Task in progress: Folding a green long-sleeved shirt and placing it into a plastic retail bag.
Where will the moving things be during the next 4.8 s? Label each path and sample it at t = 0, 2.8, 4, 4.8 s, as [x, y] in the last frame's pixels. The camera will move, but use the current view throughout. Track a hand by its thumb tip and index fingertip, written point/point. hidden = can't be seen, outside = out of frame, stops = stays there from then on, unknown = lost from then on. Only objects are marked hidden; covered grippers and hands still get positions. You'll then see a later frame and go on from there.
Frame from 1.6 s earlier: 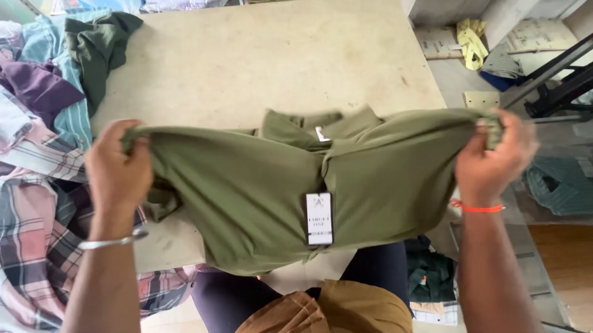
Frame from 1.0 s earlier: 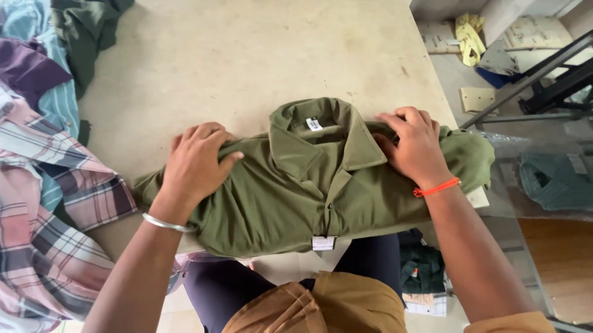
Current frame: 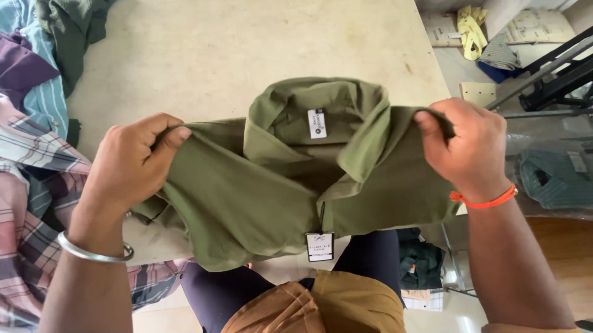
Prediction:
olive green collared shirt: [306, 190] [318, 130] [307, 160] [298, 163]
left hand: [187, 130]/[182, 130] [164, 54]/outside [201, 189]/[164, 151] [188, 182]/[143, 164]

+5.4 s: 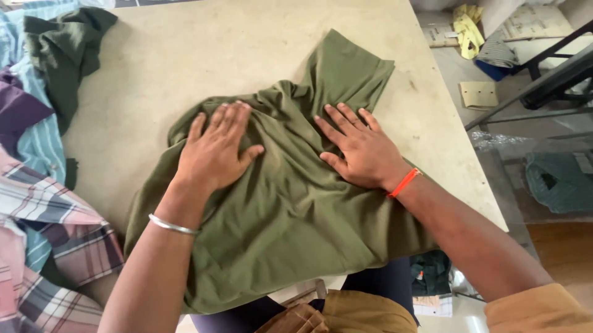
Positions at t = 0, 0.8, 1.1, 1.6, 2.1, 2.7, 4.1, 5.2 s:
olive green collared shirt: [292, 190] [261, 183] [319, 173] [307, 175] [289, 152] [294, 159] [288, 168] [291, 174]
left hand: [260, 150]/[245, 107] [208, 127]/[180, 92] [208, 131]/[181, 110] [212, 107]/[206, 80] [171, 78]/[152, 54] [173, 83]/[158, 62] [226, 259]/[216, 221] [154, 325]/[155, 292]
right hand: [324, 155]/[319, 118] [420, 213]/[436, 211] [472, 101]/[485, 96] [407, 137]/[417, 103] [399, 96]/[405, 67] [429, 125]/[433, 98] [373, 74]/[390, 47] [440, 251]/[448, 207]

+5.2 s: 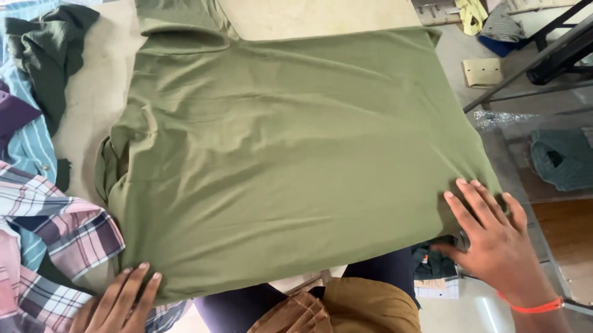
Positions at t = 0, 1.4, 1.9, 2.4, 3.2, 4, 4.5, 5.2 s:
olive green collared shirt: [287, 157] [295, 166] [300, 162] [297, 149] [292, 133] [284, 127] [284, 136] [292, 139]
right hand: [439, 239]/[449, 194] [543, 243]/[551, 229] [547, 247]/[548, 239] [548, 199]/[541, 204] [486, 155]/[510, 133] [444, 153]/[476, 123] [443, 158]/[478, 122] [421, 169]/[438, 138]

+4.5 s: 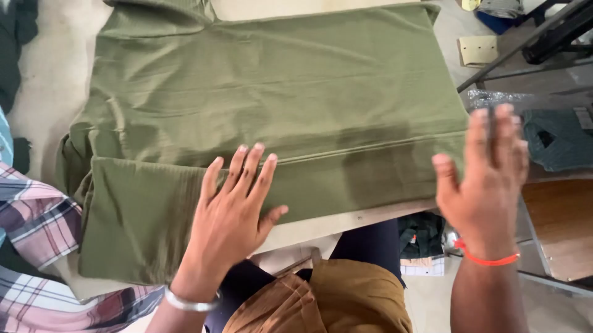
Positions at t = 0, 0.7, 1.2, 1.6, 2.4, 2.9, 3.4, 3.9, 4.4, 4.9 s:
olive green collared shirt: [264, 130] [273, 132] [285, 132] [280, 127] [284, 117] [288, 111] [280, 116] [284, 116] [284, 115] [290, 115]
left hand: [282, 207]/[267, 157] [137, 296]/[142, 257] [125, 163]/[129, 138] [203, 103]/[203, 82] [190, 130]/[190, 119] [198, 189]/[216, 128] [180, 144]/[170, 81] [204, 119]/[202, 117] [237, 146]/[237, 119] [243, 152]/[242, 133]
right hand: [435, 153]/[473, 115] [412, 163]/[430, 130] [412, 161]/[430, 129] [412, 162]/[430, 130] [243, 161]/[250, 107] [224, 134]/[208, 116] [236, 166]/[228, 83] [241, 166]/[254, 71] [293, 177]/[291, 112] [288, 169]/[307, 123]

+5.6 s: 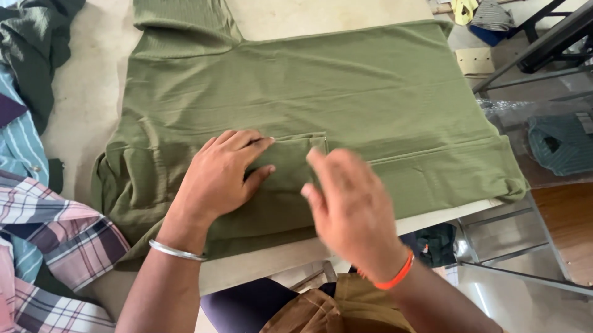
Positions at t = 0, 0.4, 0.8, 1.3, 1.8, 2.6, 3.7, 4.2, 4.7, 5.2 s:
olive green collared shirt: [306, 139] [302, 134] [307, 138] [300, 135] [316, 139] [300, 148] [294, 172] [294, 173] [294, 173] [290, 167]
left hand: [271, 169]/[271, 141] [280, 174]/[258, 123] [275, 172]/[255, 123] [274, 167]/[255, 123] [220, 117]/[190, 60] [109, 57]/[91, 44] [82, 178]/[62, 169] [96, 187]/[82, 186] [122, 166]/[101, 126] [288, 154]/[273, 111]
right hand: [306, 190]/[313, 152] [296, 247]/[298, 191] [301, 236]/[309, 176] [314, 228]/[314, 182] [396, 174]/[393, 140] [450, 50]/[457, 38] [480, 102]/[473, 96] [481, 114]/[467, 103] [465, 104]/[463, 76] [387, 98]/[403, 63]

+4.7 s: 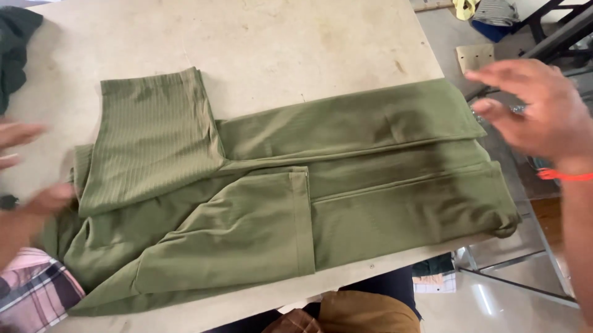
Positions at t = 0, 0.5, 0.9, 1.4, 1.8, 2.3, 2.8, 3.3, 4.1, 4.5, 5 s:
olive green collared shirt: [278, 190] [276, 180] [277, 179] [276, 177] [277, 176] [282, 169] [280, 173] [283, 169] [288, 183] [296, 176] [300, 189]
left hand: [91, 187]/[67, 144] [268, 172]/[251, 125] [269, 171]/[254, 121] [270, 169]/[253, 122] [265, 172]/[245, 118] [191, 71]/[130, 59] [158, 44]/[167, 37] [156, 88]/[124, 60] [189, 232]/[197, 204] [194, 241]/[206, 221] [188, 265]/[206, 241]
right hand: [465, 117]/[463, 85] [380, 107]/[399, 67] [380, 105]/[399, 68] [419, 82]/[448, 53] [426, 77]/[455, 62] [426, 78]/[454, 66] [424, 78]/[452, 66] [426, 76]/[455, 66] [391, 79]/[417, 47] [200, 166]/[198, 114] [245, 145]/[226, 108]

